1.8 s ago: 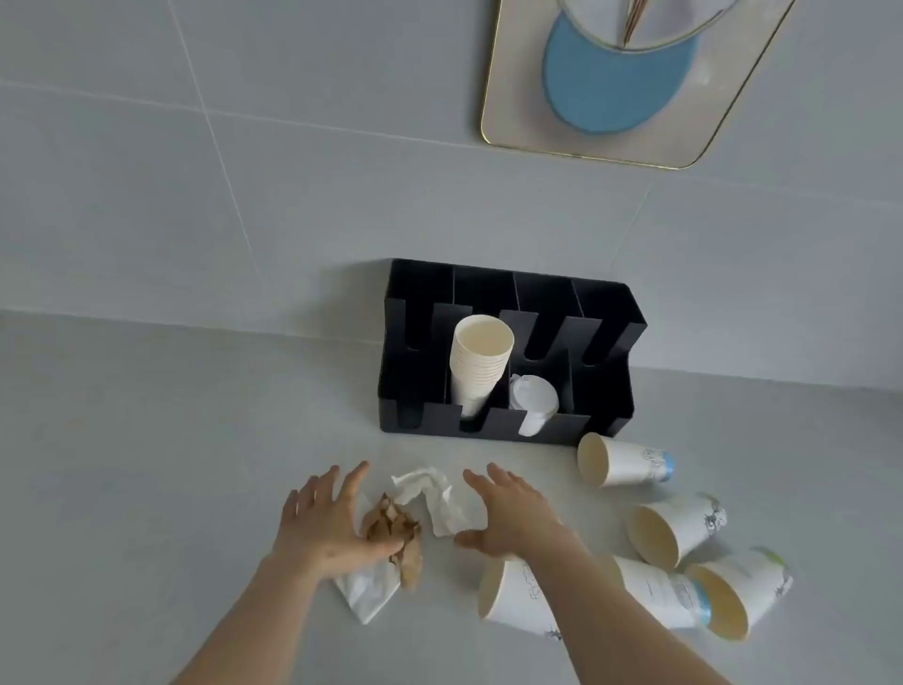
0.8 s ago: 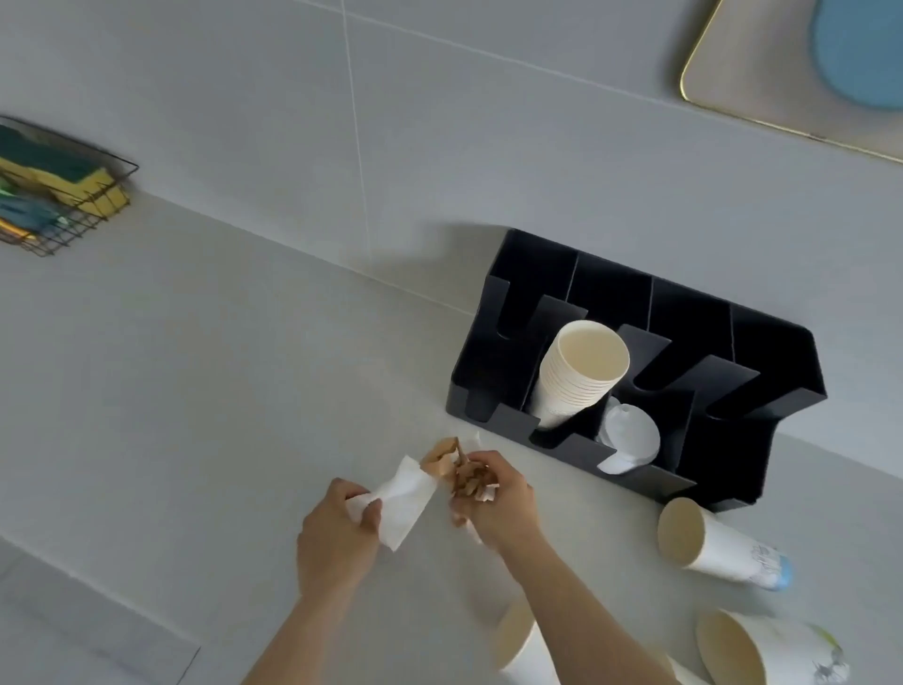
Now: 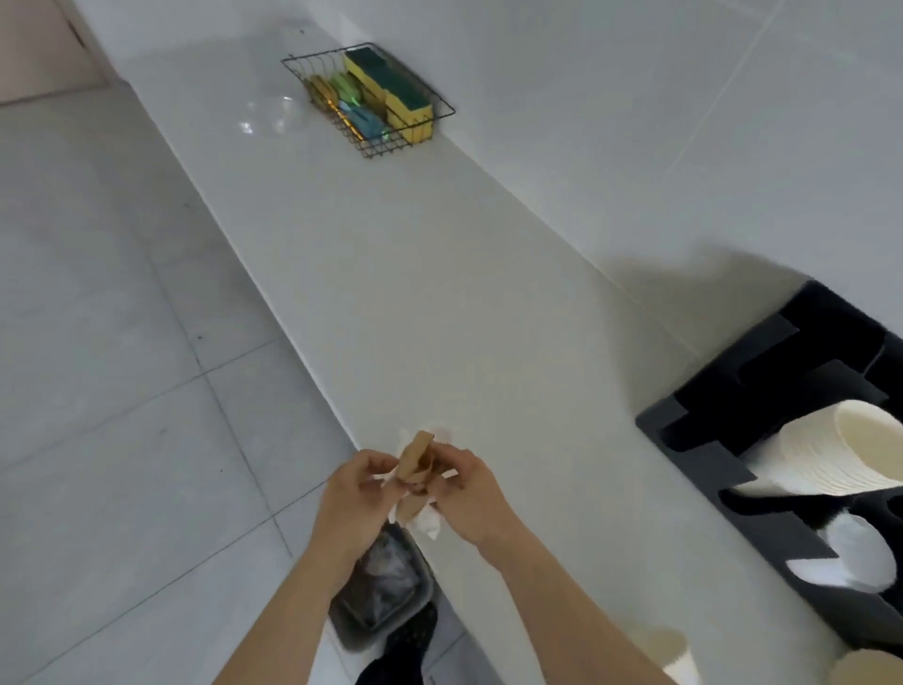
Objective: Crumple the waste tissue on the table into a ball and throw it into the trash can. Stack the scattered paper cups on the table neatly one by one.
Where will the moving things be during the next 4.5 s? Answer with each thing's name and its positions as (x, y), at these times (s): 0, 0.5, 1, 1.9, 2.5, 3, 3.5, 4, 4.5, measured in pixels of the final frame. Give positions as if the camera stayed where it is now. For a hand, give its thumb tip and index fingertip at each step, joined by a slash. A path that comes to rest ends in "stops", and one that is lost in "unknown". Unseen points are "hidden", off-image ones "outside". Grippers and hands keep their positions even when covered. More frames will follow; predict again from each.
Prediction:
crumpled white and brown tissues: (415, 480) (338, 553) (374, 581) (378, 561) (378, 561) (378, 561) hidden hidden hidden
white paper cup with green and blue base: (663, 658) (663, 658) (663, 658) (663, 658) (663, 658) (663, 658) (663, 658) (663, 658) outside
left hand: (415, 474)/(406, 471) (312, 569)/(303, 556) (352, 587)/(347, 574) (343, 580)/(331, 556) (283, 533)/(271, 502) (327, 459)/(312, 417) (615, 451)/(614, 401) (797, 636)/(808, 573) outside/(761, 660)
right hand: (441, 488)/(410, 470) (335, 552)/(330, 541) (368, 579)/(368, 568) (359, 575)/(372, 553) (306, 538)/(329, 506) (371, 453)/(393, 417) (695, 512)/(725, 495) outside outside

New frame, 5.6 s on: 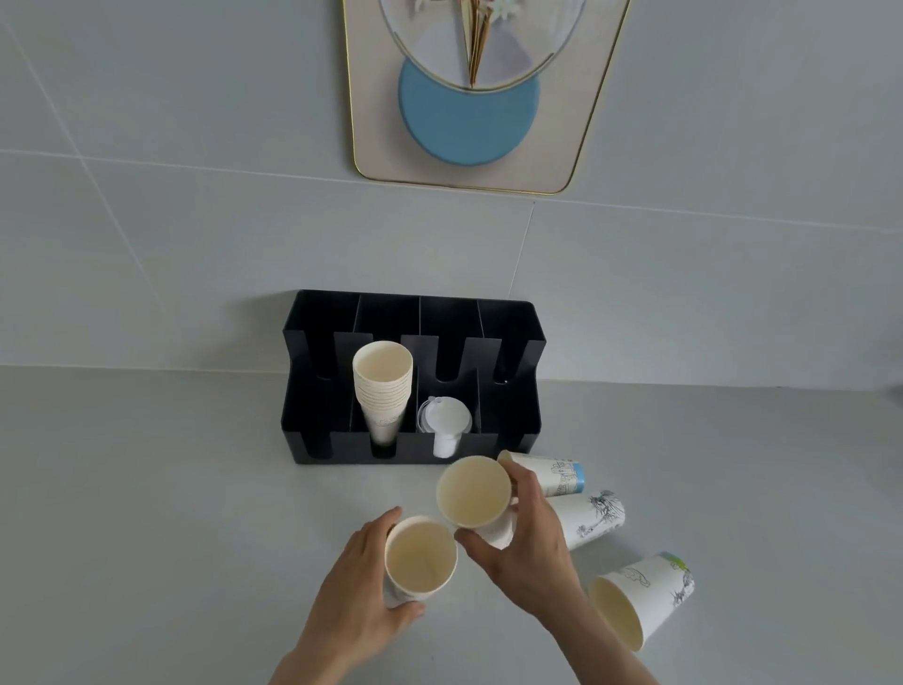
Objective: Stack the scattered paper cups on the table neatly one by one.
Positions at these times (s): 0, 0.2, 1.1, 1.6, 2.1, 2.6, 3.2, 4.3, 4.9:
white paper cup with green and blue base: (419, 562) (420, 559) (425, 563) (445, 553) (452, 558) (451, 567) (455, 562) (469, 564) (462, 560)
white paper cup with green and blue base: (478, 501) (467, 474) (426, 526) (464, 516) (480, 521) (478, 532) hidden hidden hidden
white paper cup with green and blue base: (584, 518) (584, 518) (584, 518) (596, 568) (556, 499) (502, 465) (482, 527) (515, 540) (500, 533)
white paper cup with green and blue base: (641, 597) (641, 597) (641, 597) (641, 597) (641, 597) (641, 597) (641, 597) (668, 637) (587, 440)
left hand: (431, 606)/(400, 505) (434, 599)/(409, 526) (442, 582)/(412, 501) (472, 575)/(448, 498) (484, 580)/(455, 501) (487, 576)/(454, 504) (489, 588)/(455, 495) (521, 598)/(485, 512) (510, 586)/(467, 503)
right hand: (456, 538)/(496, 466) (447, 521)/(492, 432) (421, 562)/(442, 491) (621, 574)/(568, 518) (551, 543)/(551, 474) (480, 520)/(512, 432) (473, 569)/(488, 494) outside/(636, 617) (548, 495)/(571, 434)

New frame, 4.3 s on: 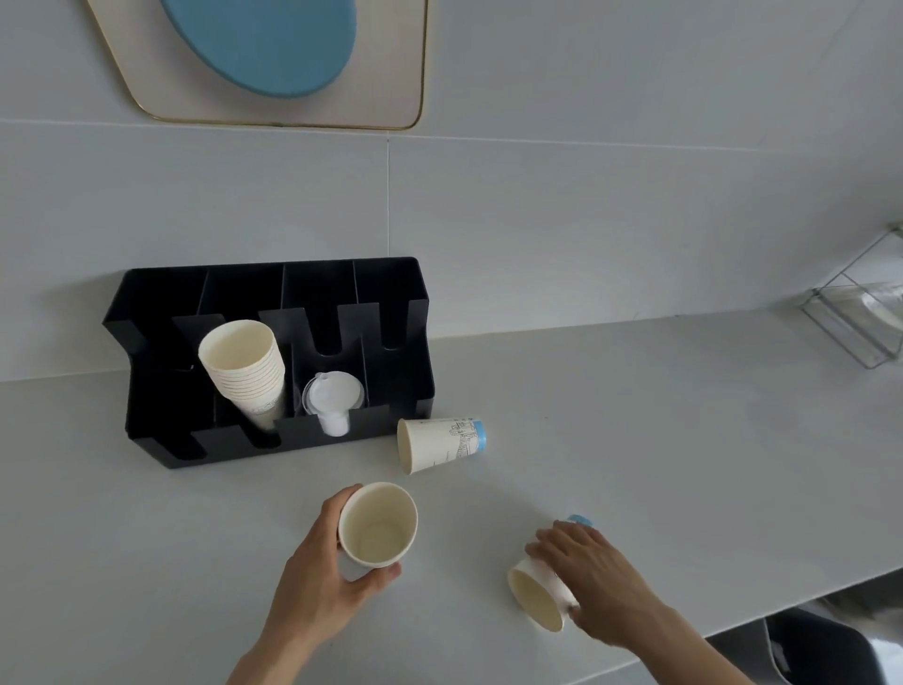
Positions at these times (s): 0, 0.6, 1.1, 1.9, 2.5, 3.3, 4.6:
white paper cup with green and blue base: (377, 538) (362, 535) (344, 546) (351, 526) stops
white paper cup with green and blue base: (378, 524) (360, 521) (334, 532) hidden hidden hidden hidden
white paper cup with green and blue base: (549, 582) (395, 420) (314, 466) (334, 503) (341, 494) (335, 504) hidden
white paper cup with blue base: (440, 443) (440, 443) (440, 443) (440, 443) (424, 443) (391, 413) (353, 509)
left hand: (402, 575)/(363, 494) (388, 567)/(342, 488) (377, 555)/(334, 490) (379, 559)/(334, 484) (379, 561)/(336, 485) (380, 556)/(340, 486) (320, 509)/(320, 482)
right hand: (577, 629)/(531, 562) (406, 473)/(430, 403) (342, 518)/(364, 444) (409, 511)/(429, 431) (426, 475)/(430, 405) (384, 458)/(411, 396) (390, 499)/(376, 474)

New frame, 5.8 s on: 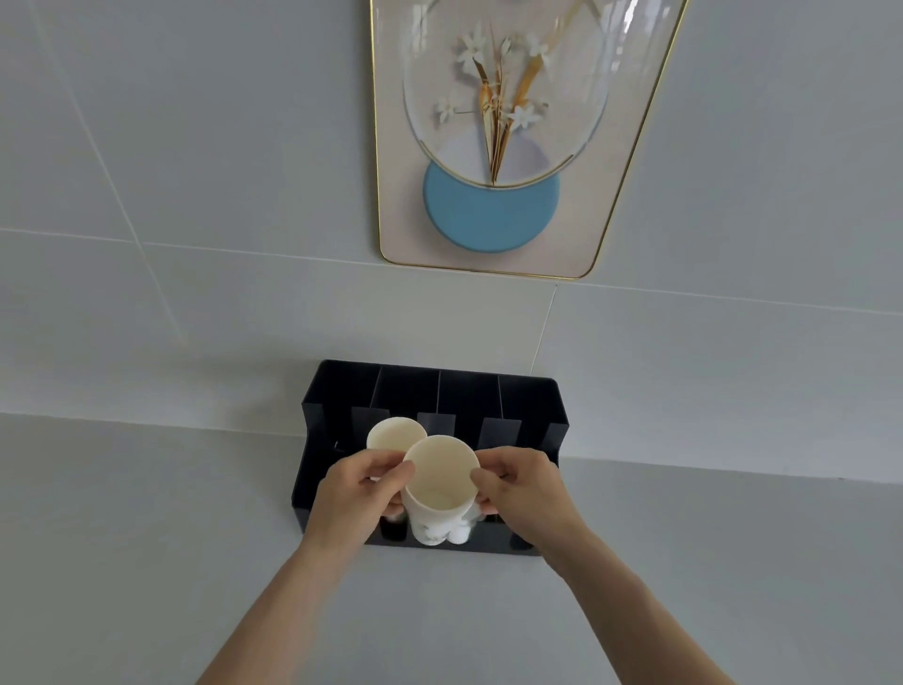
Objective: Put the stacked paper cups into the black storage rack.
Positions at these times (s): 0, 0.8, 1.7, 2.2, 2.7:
white paper cup with green and blue base: (437, 511) (412, 413) hidden hidden hidden
white paper cup with blue base: (440, 476) (412, 362) (397, 415) (395, 432) (397, 427)
left hand: (411, 466)/(414, 459) (377, 347)/(384, 352) (365, 414)/(374, 402) (361, 429)/(369, 419) (362, 417)/(360, 408)
right hand: (480, 476)/(459, 466) (454, 351)/(440, 355) (437, 416)/(416, 409) (428, 432)/(418, 424) (441, 426)/(450, 449)

